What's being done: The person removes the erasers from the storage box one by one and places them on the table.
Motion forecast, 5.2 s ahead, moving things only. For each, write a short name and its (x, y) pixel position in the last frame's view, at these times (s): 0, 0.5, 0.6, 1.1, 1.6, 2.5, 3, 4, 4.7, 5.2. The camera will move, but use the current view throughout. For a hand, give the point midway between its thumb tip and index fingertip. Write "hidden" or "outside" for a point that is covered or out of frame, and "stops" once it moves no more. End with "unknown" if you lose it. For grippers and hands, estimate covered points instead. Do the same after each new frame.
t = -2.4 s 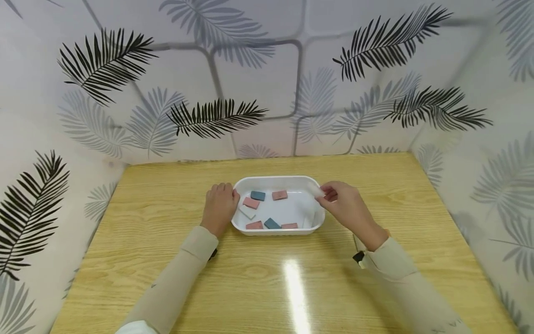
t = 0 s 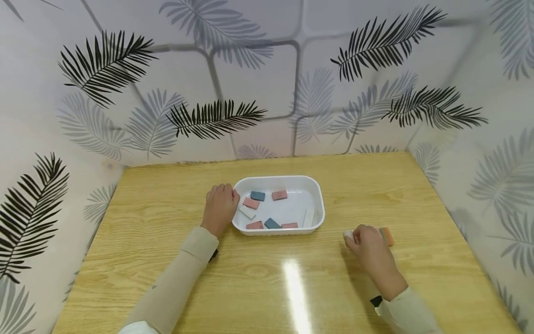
pink eraser: (290, 225) (290, 225) (290, 225) (290, 225) (288, 225) (289, 217) (331, 206) (397, 232) (395, 235) (395, 236)
right hand: (344, 233) (319, 211) (311, 211) (294, 216) (287, 221) (292, 214) (331, 205) (390, 230) (388, 231) (373, 216)

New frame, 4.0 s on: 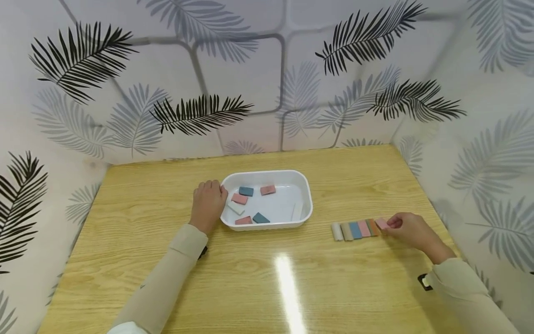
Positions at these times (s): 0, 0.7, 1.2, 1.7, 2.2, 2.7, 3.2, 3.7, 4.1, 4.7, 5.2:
dusty pink eraser: (268, 189) (268, 189) (268, 189) (268, 189) (268, 189) (266, 191) (266, 191) (276, 189) (299, 185) (338, 196) (374, 206)
right hand: (376, 222) (373, 223) (359, 208) (310, 193) (280, 191) (270, 190) (271, 192) (279, 190) (300, 187) (335, 196) (368, 206)

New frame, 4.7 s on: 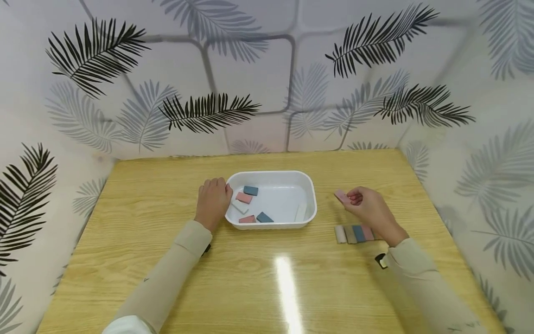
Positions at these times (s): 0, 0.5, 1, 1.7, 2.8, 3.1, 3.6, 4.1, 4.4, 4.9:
dusty pink eraser: (343, 198) (380, 209) (394, 227) (393, 230) stops
blue eraser: (264, 218) (264, 218) (264, 218) (264, 218) (264, 218) (264, 218) (262, 218) (260, 218) (260, 218) (265, 203)
right hand: (340, 198) (373, 209) (387, 225) (388, 230) (289, 203) (272, 207) (264, 213) (261, 215) (261, 215) (267, 202)

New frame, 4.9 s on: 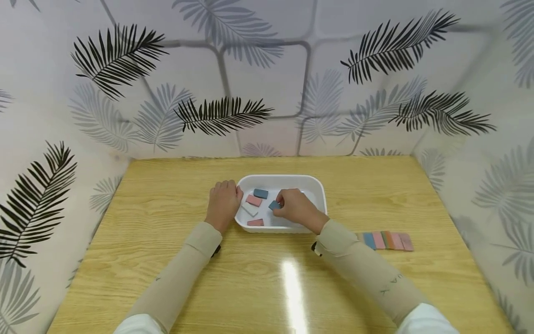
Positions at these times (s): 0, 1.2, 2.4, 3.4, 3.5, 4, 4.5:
blue eraser: (275, 206) (351, 220) (354, 254) stops
right hand: (277, 206) (347, 216) (351, 252) (300, 216) (291, 215) (263, 218) (258, 220)

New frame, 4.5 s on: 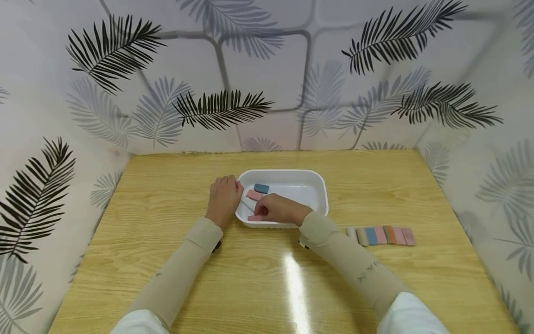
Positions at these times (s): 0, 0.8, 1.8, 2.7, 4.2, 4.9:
pink eraser: (255, 218) (266, 209) (315, 202) (358, 229) (366, 252) (366, 253)
right hand: (259, 215) (272, 207) (316, 202) (355, 226) (363, 250) (321, 215)

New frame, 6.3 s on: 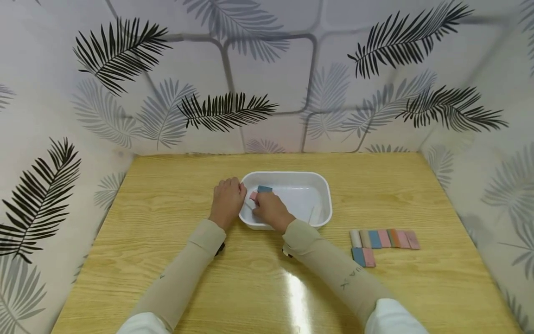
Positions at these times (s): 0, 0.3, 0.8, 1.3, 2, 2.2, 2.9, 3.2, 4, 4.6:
white eraser: (250, 203) (251, 203) (262, 199) (276, 197) (310, 210) (320, 213) (358, 234) (374, 246) (380, 253) (380, 257)
right hand: (258, 206) (258, 205) (267, 201) (282, 198) (312, 210) (321, 212) (355, 231) (372, 244) (376, 252) (372, 240)

